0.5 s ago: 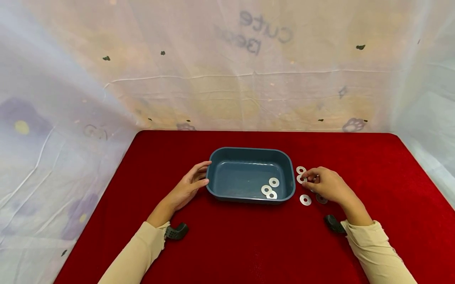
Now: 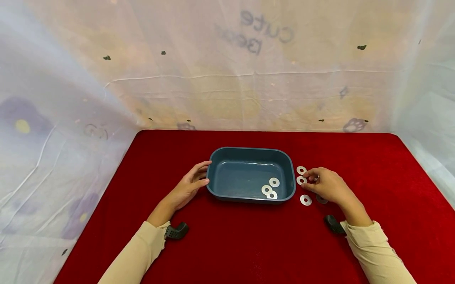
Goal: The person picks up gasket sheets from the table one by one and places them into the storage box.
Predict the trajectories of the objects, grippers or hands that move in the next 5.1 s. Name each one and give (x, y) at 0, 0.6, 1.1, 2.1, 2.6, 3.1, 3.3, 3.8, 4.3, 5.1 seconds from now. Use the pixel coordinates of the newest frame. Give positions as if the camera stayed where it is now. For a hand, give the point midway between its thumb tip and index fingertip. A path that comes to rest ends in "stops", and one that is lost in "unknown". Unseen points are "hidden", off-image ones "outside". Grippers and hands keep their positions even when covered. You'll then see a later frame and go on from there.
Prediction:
silver metal ring gasket: (301, 181) (301, 182) (302, 182) (301, 182) (303, 181) (307, 180) (309, 180) (310, 180) (312, 176) (316, 172)
right hand: (301, 182) (300, 184) (301, 184) (299, 184) (300, 183) (304, 182) (306, 183) (308, 182) (311, 179) (313, 175)

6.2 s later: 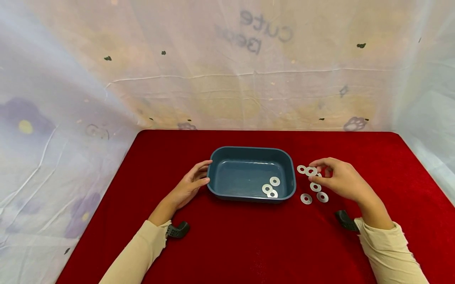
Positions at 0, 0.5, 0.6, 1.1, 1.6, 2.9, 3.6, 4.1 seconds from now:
silver metal ring gasket: (311, 171) (305, 172) (306, 172) (302, 174) (294, 179) (278, 192) stops
right hand: (308, 174) (303, 176) (303, 175) (299, 176) (291, 182) (292, 179) (309, 173) (313, 176)

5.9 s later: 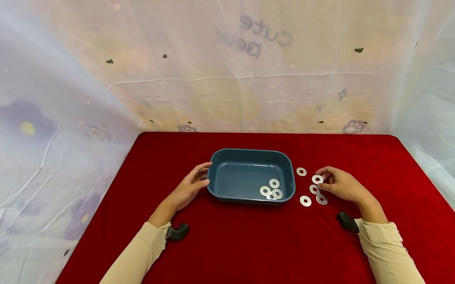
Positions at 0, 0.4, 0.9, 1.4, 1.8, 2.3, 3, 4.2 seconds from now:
silver metal ring gasket: (317, 179) (318, 180) (318, 181) (320, 178) (324, 176) (326, 174) (326, 173) (316, 168)
right hand: (315, 182) (315, 182) (316, 184) (318, 180) (321, 178) (323, 176) (323, 175) (313, 170)

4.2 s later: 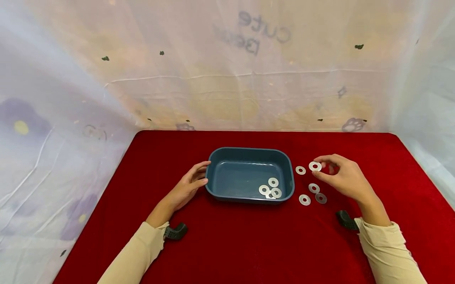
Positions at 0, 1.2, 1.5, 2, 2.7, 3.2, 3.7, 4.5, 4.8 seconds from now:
silver metal ring gasket: (315, 166) (291, 174) (289, 176) (290, 175) (272, 182) stops
right hand: (312, 169) (288, 177) (287, 178) (287, 178) (288, 177) (288, 177) (299, 171) (310, 185) (311, 190)

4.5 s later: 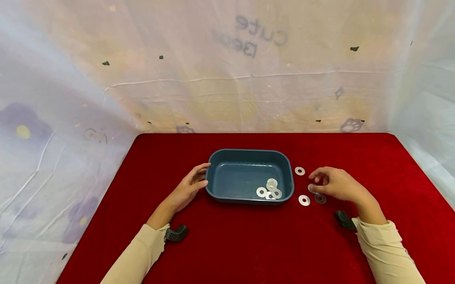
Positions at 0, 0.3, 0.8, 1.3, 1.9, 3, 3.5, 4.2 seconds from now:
silver metal ring gasket: (313, 189) (313, 188) (314, 185) (314, 184) (312, 182) (312, 182) (312, 180) (317, 176)

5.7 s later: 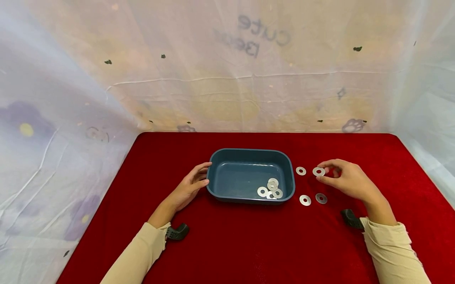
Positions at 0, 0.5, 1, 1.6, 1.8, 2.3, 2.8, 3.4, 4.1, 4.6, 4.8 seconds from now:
silver metal ring gasket: (318, 171) (314, 172) (310, 172) (308, 171) (308, 171) (302, 173) (294, 177) (287, 179) (258, 181) stops
right hand: (316, 174) (311, 175) (307, 176) (305, 174) (304, 175) (299, 176) (291, 179) (289, 179) (301, 179) (313, 195) (315, 199)

